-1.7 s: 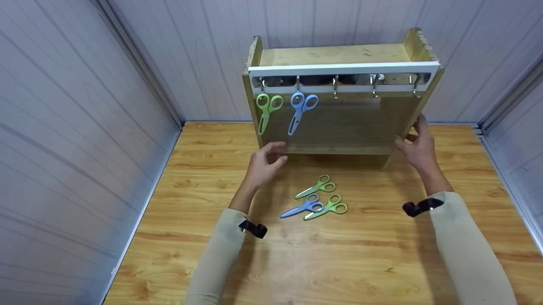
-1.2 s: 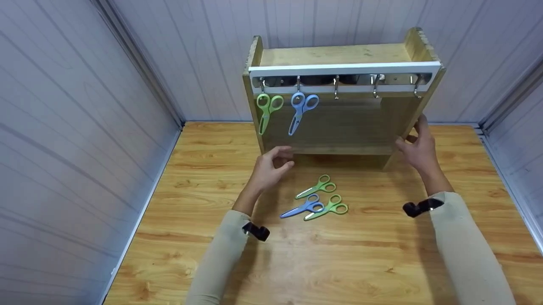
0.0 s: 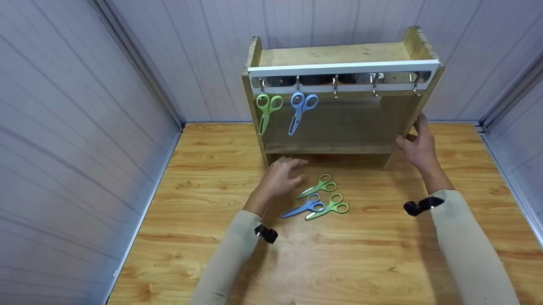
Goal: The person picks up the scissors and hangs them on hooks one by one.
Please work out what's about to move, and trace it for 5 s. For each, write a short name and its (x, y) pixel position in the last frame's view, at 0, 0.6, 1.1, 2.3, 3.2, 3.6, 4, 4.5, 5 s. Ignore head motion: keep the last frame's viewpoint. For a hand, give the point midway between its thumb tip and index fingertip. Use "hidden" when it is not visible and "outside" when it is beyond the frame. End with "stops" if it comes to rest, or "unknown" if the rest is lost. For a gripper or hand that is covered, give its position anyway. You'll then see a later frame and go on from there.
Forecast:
left hand: (303, 168) (306, 176) (306, 180) (305, 188) (305, 189) (306, 190) stops

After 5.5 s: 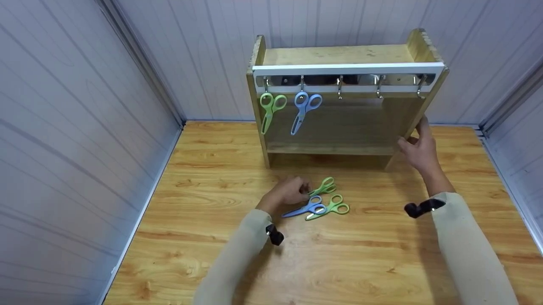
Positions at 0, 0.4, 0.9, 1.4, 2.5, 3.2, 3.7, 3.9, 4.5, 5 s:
green scissors: (320, 190) (320, 189) (318, 189) (318, 189) (318, 185) (321, 180) (324, 178) (326, 177) (328, 176) (329, 173)
left hand: (306, 194) (305, 194) (305, 193) (305, 193) (305, 190) (306, 186) (309, 182) (310, 182) (312, 180) (314, 178)

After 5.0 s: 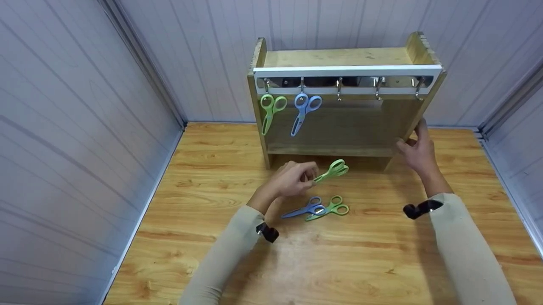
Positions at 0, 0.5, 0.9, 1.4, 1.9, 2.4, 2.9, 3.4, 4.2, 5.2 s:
green scissors: (328, 174) (330, 169) (331, 164) (329, 158) (330, 154) (332, 146) (332, 141) (332, 135) (333, 126) (335, 119)
left hand: (313, 179) (315, 175) (316, 170) (314, 166) (316, 161) (318, 155) (318, 150) (319, 145) (321, 137) (324, 131)

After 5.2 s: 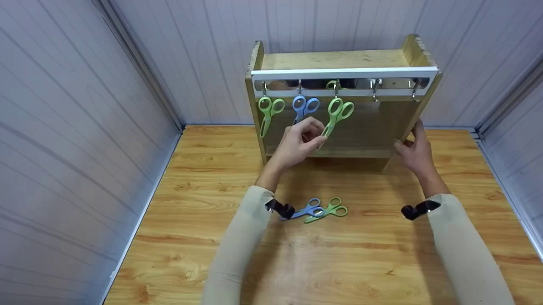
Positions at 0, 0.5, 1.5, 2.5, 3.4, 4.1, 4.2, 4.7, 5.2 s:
left hand: (322, 133) (324, 133) (322, 136) (320, 136) (316, 145) (312, 165) (311, 168) (309, 177) (303, 186)

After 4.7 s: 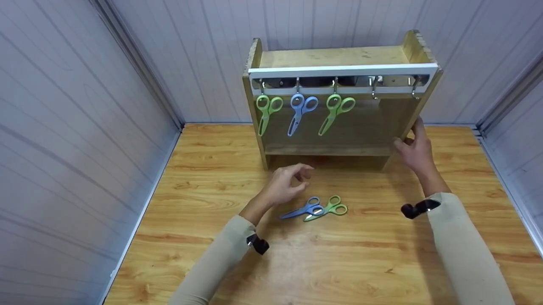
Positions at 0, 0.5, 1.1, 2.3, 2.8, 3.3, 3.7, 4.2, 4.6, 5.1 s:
left hand: (308, 175) (303, 185) (298, 195) (295, 209) stops

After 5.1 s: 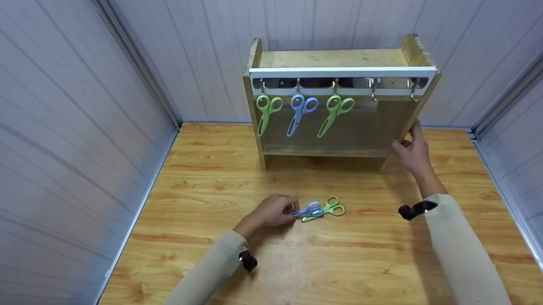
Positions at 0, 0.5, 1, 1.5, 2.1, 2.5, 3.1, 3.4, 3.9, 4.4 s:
blue scissors: (304, 212) (304, 213) (306, 210) (309, 205) (311, 198) (313, 192) (319, 185) (323, 183) (329, 174) (335, 165)
left hand: (293, 213) (294, 214) (296, 213) (297, 208) (299, 202) (300, 196) (306, 190) (309, 187) (316, 179) (323, 170)

